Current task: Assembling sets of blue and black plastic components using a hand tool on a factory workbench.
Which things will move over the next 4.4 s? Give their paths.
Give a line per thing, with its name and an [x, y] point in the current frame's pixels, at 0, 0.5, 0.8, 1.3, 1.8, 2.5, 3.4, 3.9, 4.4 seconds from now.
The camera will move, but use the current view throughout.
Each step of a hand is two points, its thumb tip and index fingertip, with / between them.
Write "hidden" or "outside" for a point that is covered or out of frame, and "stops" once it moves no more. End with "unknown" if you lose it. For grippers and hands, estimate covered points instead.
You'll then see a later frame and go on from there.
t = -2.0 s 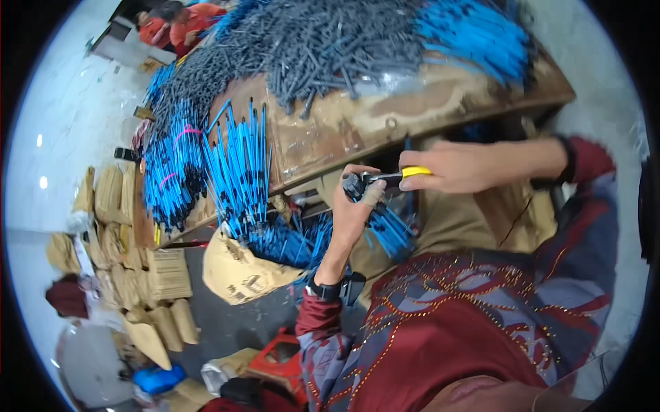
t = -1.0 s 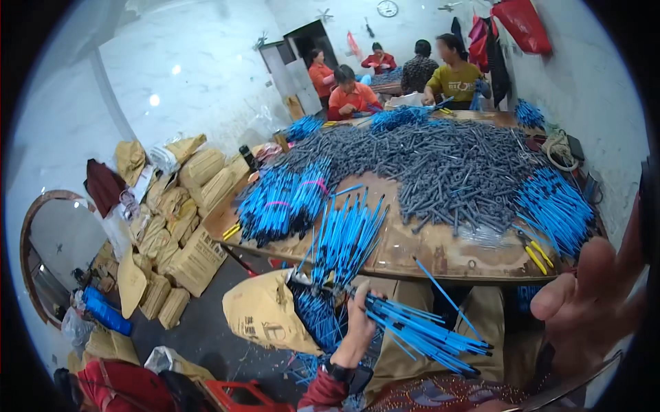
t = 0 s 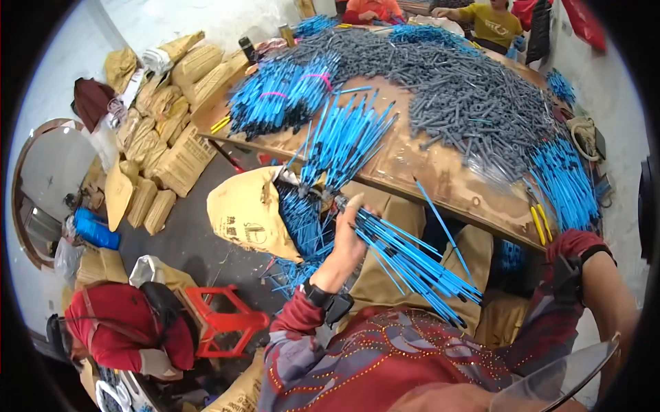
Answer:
blue and black rib assembly: [404, 257] [414, 265] [417, 260] [412, 248] [387, 228] [401, 225] [417, 258] [427, 274] [429, 295]
left hand: [351, 195]/[357, 200] [374, 192]/[375, 199] [365, 193]/[371, 201] [365, 194]/[371, 195] [357, 188]/[362, 193] [364, 184]/[372, 188] [390, 249]/[399, 245] [421, 270]/[424, 263] [419, 288]/[421, 284]
right hand: [603, 208]/[602, 188] [592, 276]/[584, 261] [577, 233]/[560, 222] outside/[557, 391] [465, 309]/[418, 293] [423, 256]/[415, 203] [416, 268]/[423, 248] [428, 279]/[429, 268] [423, 300]/[433, 278]

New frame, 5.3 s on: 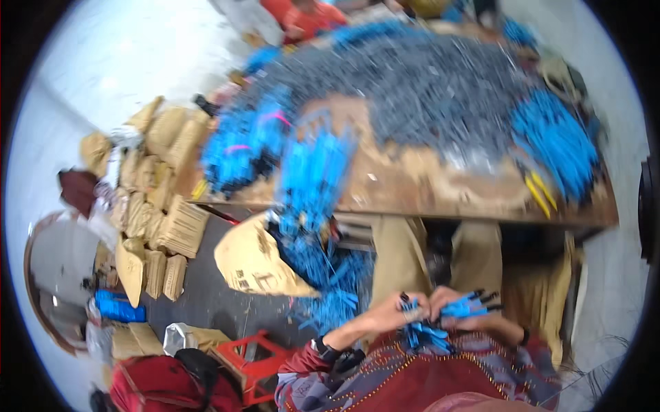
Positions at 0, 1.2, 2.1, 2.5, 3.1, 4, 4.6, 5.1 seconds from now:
blue and black rib assembly: [438, 319] [437, 286] [424, 260] [417, 267] [430, 307] stops
left hand: [426, 314]/[424, 315] [432, 292]/[432, 278] [415, 270]/[422, 255] [412, 277]/[419, 262] [425, 316]/[425, 302] stops
right hand: [444, 330]/[435, 321] [446, 283]/[442, 274] [443, 164]/[441, 153] [444, 160]/[442, 154] [435, 282]/[435, 278] [440, 284]/[438, 290] [438, 287]/[435, 289] [440, 297]/[438, 297]

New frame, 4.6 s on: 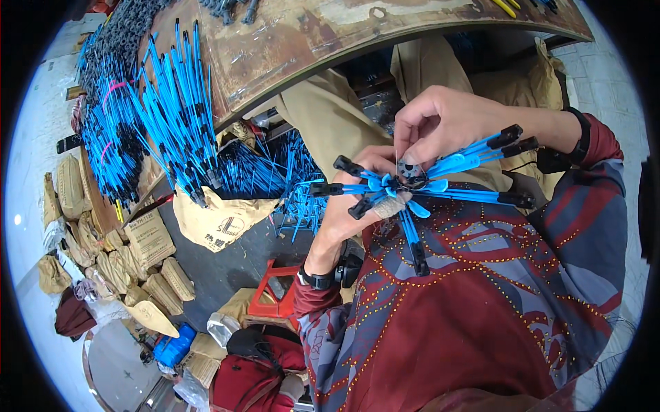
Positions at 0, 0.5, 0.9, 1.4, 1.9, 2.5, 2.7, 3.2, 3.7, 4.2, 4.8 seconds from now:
blue and black rib assembly: [412, 185] [417, 189] [398, 190] [403, 173] [414, 215] [417, 228] [414, 213] [394, 220] [375, 161] [382, 120] [393, 127]
small round gray hub: [410, 171] [415, 181] [398, 185] [399, 164] [415, 202] [419, 220] [414, 204] [394, 213] [371, 158] [378, 117] [386, 131]
left hand: [410, 199]/[400, 179] [412, 196]/[401, 174] [393, 197]/[383, 177] [395, 198]/[375, 165] [395, 211]/[404, 193] [401, 215]/[400, 203] [396, 211]/[394, 198] [380, 213]/[379, 205] [343, 149]/[341, 145] [388, 147]/[360, 127] [402, 146]/[380, 125]
right hand: [409, 160]/[405, 160] [419, 175]/[415, 172] [409, 177]/[393, 173] [400, 182]/[388, 151] [422, 217]/[420, 191] [432, 227]/[420, 203] [431, 219]/[417, 196] [408, 224]/[392, 199] [385, 169]/[371, 141] [384, 133]/[382, 101] [465, 101]/[408, 86]

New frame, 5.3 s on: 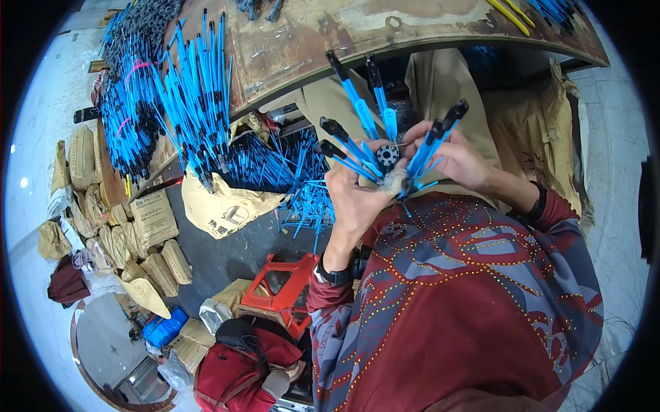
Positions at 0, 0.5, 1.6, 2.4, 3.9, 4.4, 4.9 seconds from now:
yellow-handled pliers: [508, 11] [508, 11] [440, 178] [438, 184] [422, 128] [423, 122] [422, 171]
blue and black rib assembly: [392, 149] [379, 134] [392, 187] [381, 182] [367, 137] [369, 143] [370, 156]
small round gray hub: [387, 156] [375, 133] [383, 187] [376, 180] hidden hidden hidden
left hand: [400, 165]/[388, 149] [390, 139]/[379, 128] [415, 197]/[405, 168] [406, 203]/[403, 162] [394, 148]/[382, 118] [394, 151]/[386, 128] [392, 167]/[386, 140]
right hand: [425, 142]/[408, 139] [488, 45]/[485, 34] [453, 183]/[432, 165] [445, 201]/[432, 171] [432, 150]/[423, 121] [436, 144]/[424, 118] [419, 159]/[421, 174]

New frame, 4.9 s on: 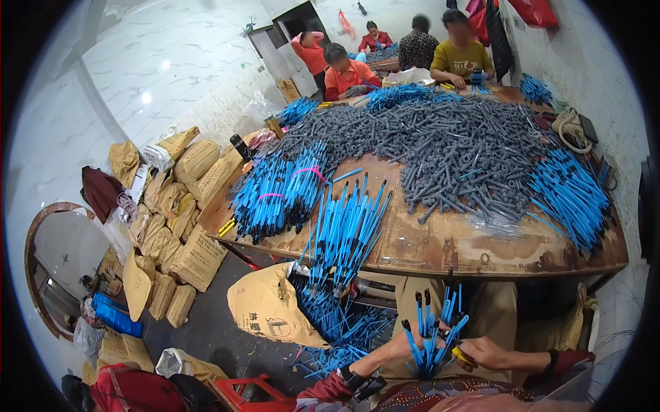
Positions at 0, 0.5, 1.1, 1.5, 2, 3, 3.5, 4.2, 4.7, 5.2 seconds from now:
yellow-handled pliers: [460, 354] [468, 358] [457, 357] [461, 360] [466, 360] [482, 315] [534, 267] [539, 250] stops
blue and black rib assembly: [433, 336] [429, 337] [422, 349] [427, 357] [429, 355] [357, 245] [357, 212] hidden hidden hidden
left hand: [444, 346]/[447, 330] [439, 342]/[444, 325] [431, 366]/[429, 349] [435, 376]/[435, 355] [437, 376]/[436, 359] [367, 214]/[362, 214] [377, 186]/[374, 186] [457, 327]/[468, 321] [465, 321]/[477, 315] [464, 324]/[468, 322]
right hand: [462, 346]/[457, 359] [461, 363]/[455, 367] [455, 365]/[462, 372] [461, 368]/[461, 374] [472, 367]/[482, 373] [484, 320]/[484, 323] [534, 275]/[541, 256] [558, 229]/[559, 230] [561, 183]/[563, 180] [556, 106]/[554, 97]

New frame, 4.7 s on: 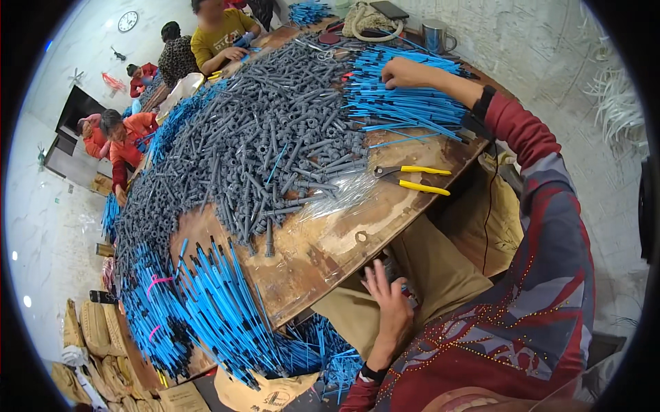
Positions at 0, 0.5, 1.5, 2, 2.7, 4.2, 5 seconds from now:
small bunch of blue ribs with black tips: hidden hidden [361, 252] [389, 250] [400, 254] [368, 274] [376, 250]
left hand: [396, 294]/[402, 282] [398, 311]/[400, 308] [340, 239]/[337, 230] [363, 230]/[368, 213] [377, 228]/[369, 215] [325, 257]/[310, 231] [358, 232]/[360, 221]
right hand: [388, 84]/[388, 79] [332, 11]/[325, 2] [411, 97]/[411, 94] [390, 25]/[379, 11] [420, 221]/[415, 215] [383, 99]/[370, 91] [400, 72]/[398, 67]

